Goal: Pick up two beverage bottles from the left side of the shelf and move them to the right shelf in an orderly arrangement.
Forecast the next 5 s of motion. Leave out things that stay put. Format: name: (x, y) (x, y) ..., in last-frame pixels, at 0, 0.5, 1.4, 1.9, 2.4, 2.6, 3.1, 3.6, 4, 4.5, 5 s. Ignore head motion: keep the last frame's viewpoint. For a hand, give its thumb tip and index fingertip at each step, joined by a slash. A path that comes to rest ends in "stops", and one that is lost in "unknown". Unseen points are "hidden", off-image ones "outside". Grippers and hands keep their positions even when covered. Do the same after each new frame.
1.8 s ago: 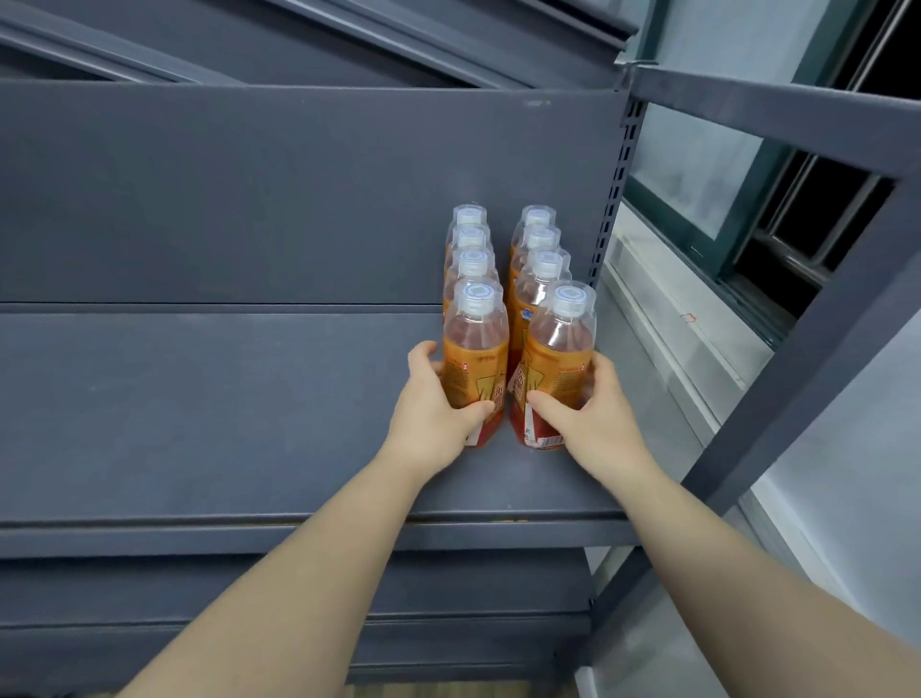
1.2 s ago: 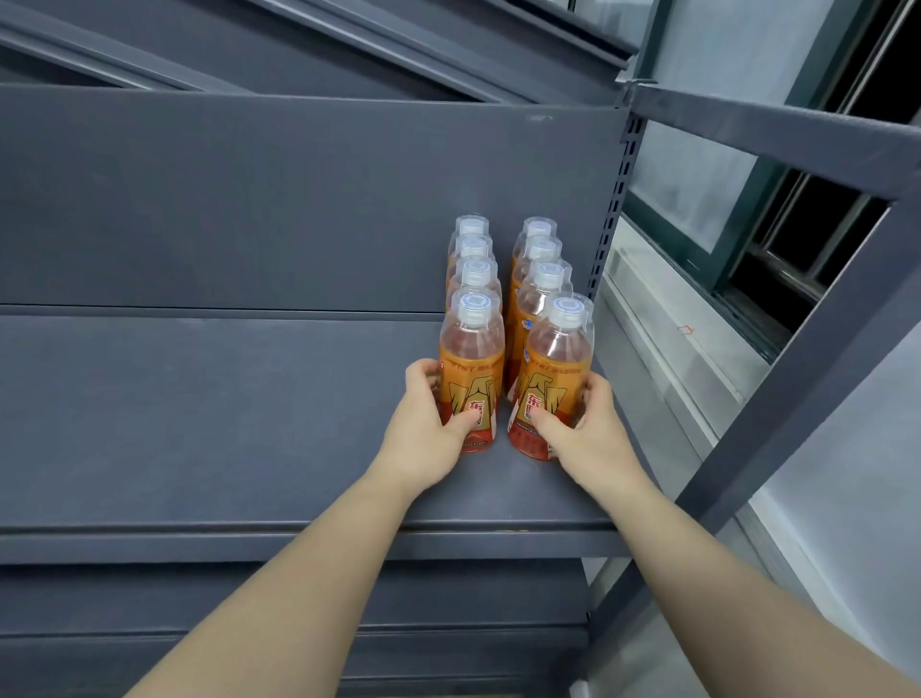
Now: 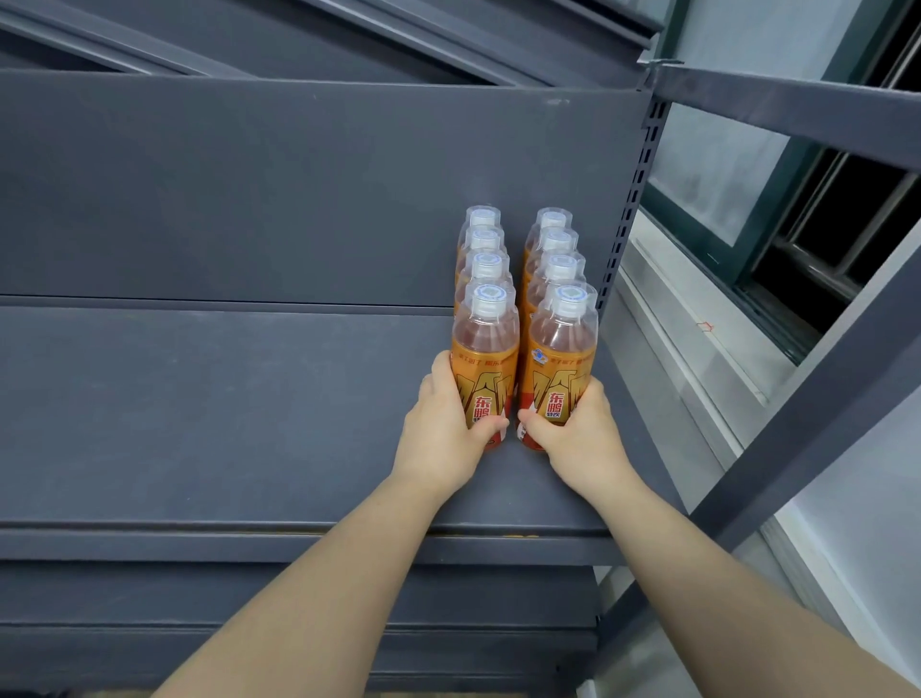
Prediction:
left hand: (508, 414)/(465, 357) (507, 414)/(466, 358) (430, 423)/(393, 371) (86, 504)/(56, 443) outside outside outside outside unknown
right hand: (519, 408)/(560, 374) (520, 409)/(558, 375) (492, 448)/(494, 457) (112, 510)/(158, 436) outside outside outside outside outside outside outside

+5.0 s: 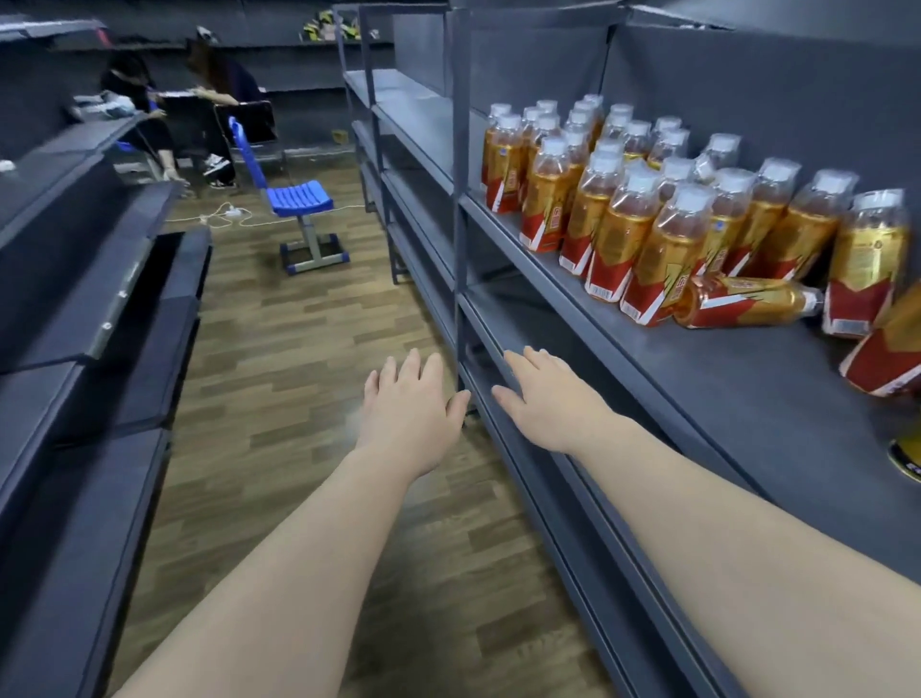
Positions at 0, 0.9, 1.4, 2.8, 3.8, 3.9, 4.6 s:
orange drink bottle with clear cap: (623, 237) (623, 237) (625, 228) (668, 245) outside outside hidden
orange drink bottle with clear cap: (666, 256) (666, 256) (669, 256) (720, 281) outside outside hidden
left hand: (461, 388)/(432, 355) (617, 274)/(602, 235) (630, 257)/(607, 221) (672, 268)/(663, 226) outside outside unknown
right hand: (496, 384)/(509, 348) (651, 290)/(709, 271) (641, 266)/(723, 237) (686, 285)/(749, 272) outside unknown

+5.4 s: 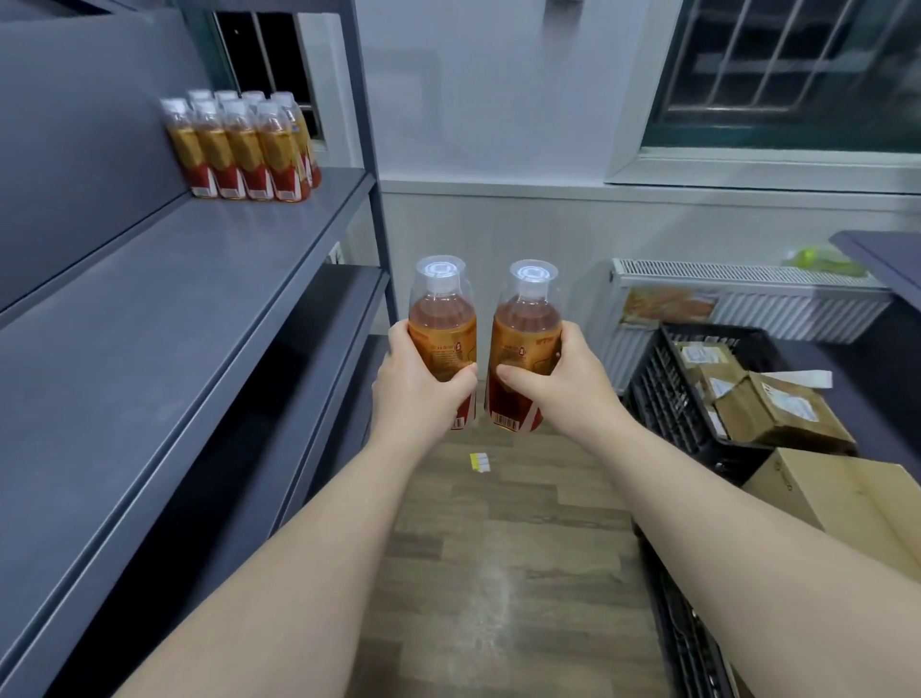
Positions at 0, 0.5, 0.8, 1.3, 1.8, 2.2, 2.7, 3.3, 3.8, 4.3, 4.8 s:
orange drink bottle with clear cap: (443, 340) (470, 253) (469, 228) (447, 178) (426, 163) (376, 159) (315, 162) (306, 159) (312, 159) (307, 163) (303, 163)
orange drink bottle with clear cap: (524, 345) (534, 262) (526, 238) (493, 189) (462, 173) (405, 164) (345, 158) (317, 161) (312, 165) (308, 165) (304, 167)
left hand: (478, 361)/(418, 319) (499, 266)/(451, 235) (497, 238)/(452, 212) (467, 185)/(432, 165) (446, 165)/(413, 149) (399, 159)/(364, 147) (339, 158)/(298, 152) (333, 154)/(288, 150) (338, 159)/(301, 154) (332, 171)/(300, 162) (330, 169)/(296, 160)
right hand: (499, 364)/(531, 326) (519, 267)/(540, 241) (515, 239)/(532, 217) (480, 185)/(496, 171) (455, 167)/(464, 153) (409, 156)/(409, 141) (351, 148)/(349, 132) (332, 154)/(324, 135) (333, 161)/(323, 142) (330, 166)/(324, 146) (329, 170)/(321, 149)

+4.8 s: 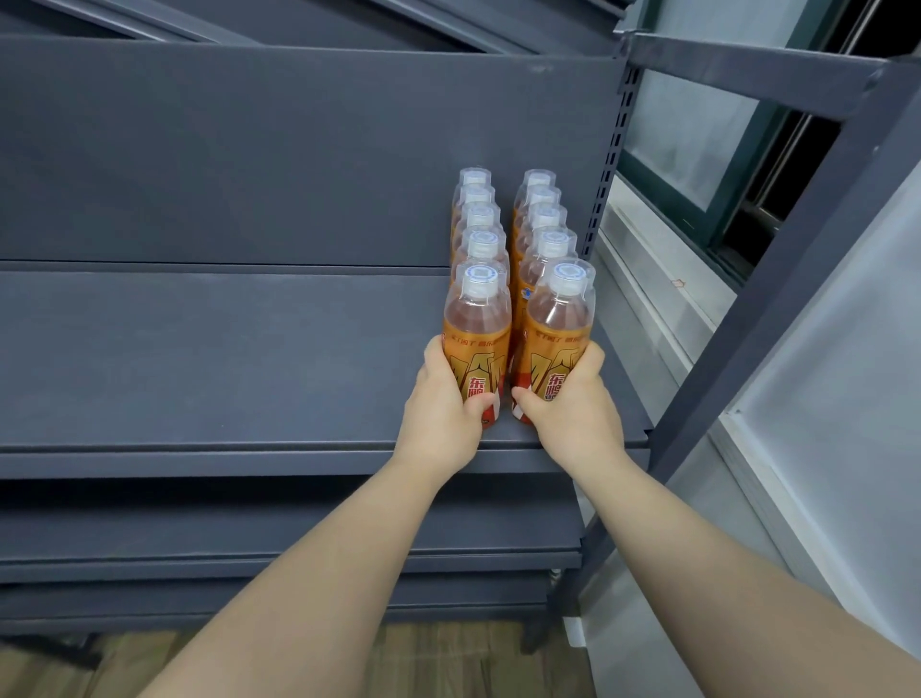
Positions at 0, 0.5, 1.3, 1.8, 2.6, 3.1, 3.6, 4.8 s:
orange drink bottle with clear cap: (554, 343) (554, 342) (551, 341) (543, 364) (543, 364) hidden hidden hidden
left hand: (492, 387)/(452, 333) (493, 386)/(454, 332) (494, 389)/(454, 337) (452, 414)/(407, 370) outside outside outside outside
right hand: (515, 384)/(573, 346) (513, 383)/(574, 345) (512, 383)/(570, 347) (517, 429)/(521, 430) outside outside outside outside

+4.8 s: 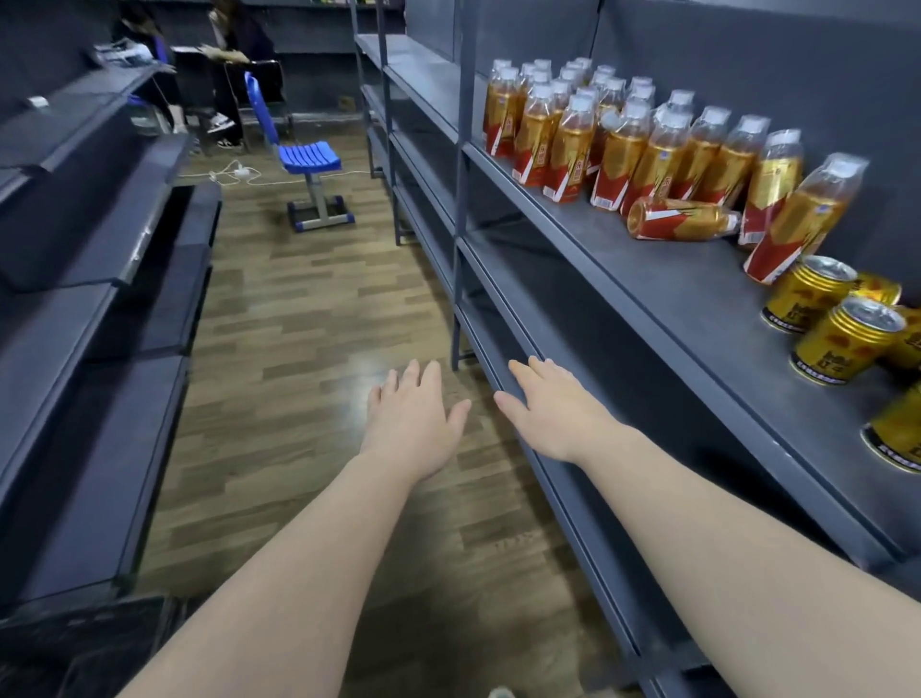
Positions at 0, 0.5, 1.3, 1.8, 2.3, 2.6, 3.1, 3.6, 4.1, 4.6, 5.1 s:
orange drink bottle with clear cap: (620, 155) (620, 155) (620, 155) (620, 155) (620, 155) (626, 151) (628, 149) (638, 112) (672, 143) (734, 217) (792, 414)
orange drink bottle with clear cap: (656, 163) (656, 163) (656, 163) (656, 163) (656, 163) (657, 163) (660, 158) (676, 116) (696, 163) (744, 244) (792, 482)
left hand: (465, 398)/(431, 366) (469, 283)/(441, 257) (529, 202)/(522, 182) (598, 183)/(599, 157) (622, 170)/(599, 138) (628, 175)/(611, 140) (631, 171)/(618, 141) (642, 134)/(632, 99) (668, 164)/(673, 127) (718, 244)/(748, 196) (758, 453)/(841, 387)
right hand: (498, 390)/(514, 358) (497, 278)/(508, 261) (555, 194)/(574, 181) (635, 181)/(665, 171) (636, 178)/(691, 160) (633, 170)/(694, 149) (637, 164)/(686, 150) (652, 121)/(706, 105) (675, 167)/(735, 152) (718, 242)/(802, 239) (760, 452)/(901, 518)

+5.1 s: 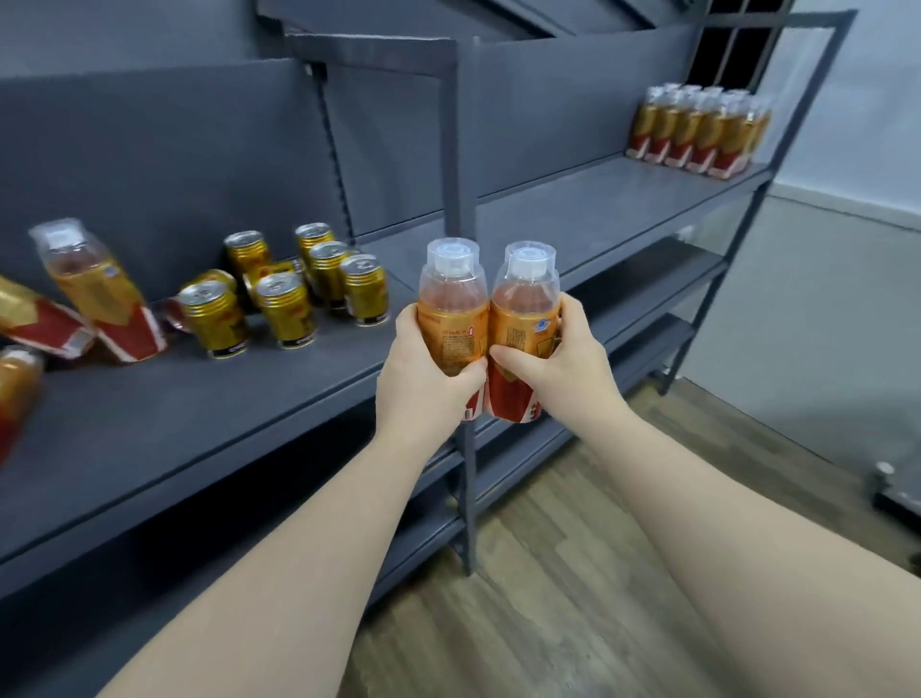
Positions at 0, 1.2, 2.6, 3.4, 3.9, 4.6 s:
orange drink bottle with clear cap: (453, 327) (779, 242) (816, 161) (717, 143) (657, 143) (617, 141)
orange drink bottle with clear cap: (522, 331) (848, 266) (862, 171) (754, 142) (691, 139) (644, 133)
left hand: (490, 349)/(432, 298) (798, 264)/(764, 224) (835, 172)/(805, 147) (740, 148)/(711, 131) (678, 147)/(651, 135) (636, 144)/(609, 133)
right hand: (493, 346)/(533, 295) (819, 265)/(871, 245) (845, 173)/(874, 153) (752, 146)/(757, 124) (690, 142)/(692, 121) (642, 134)/(646, 116)

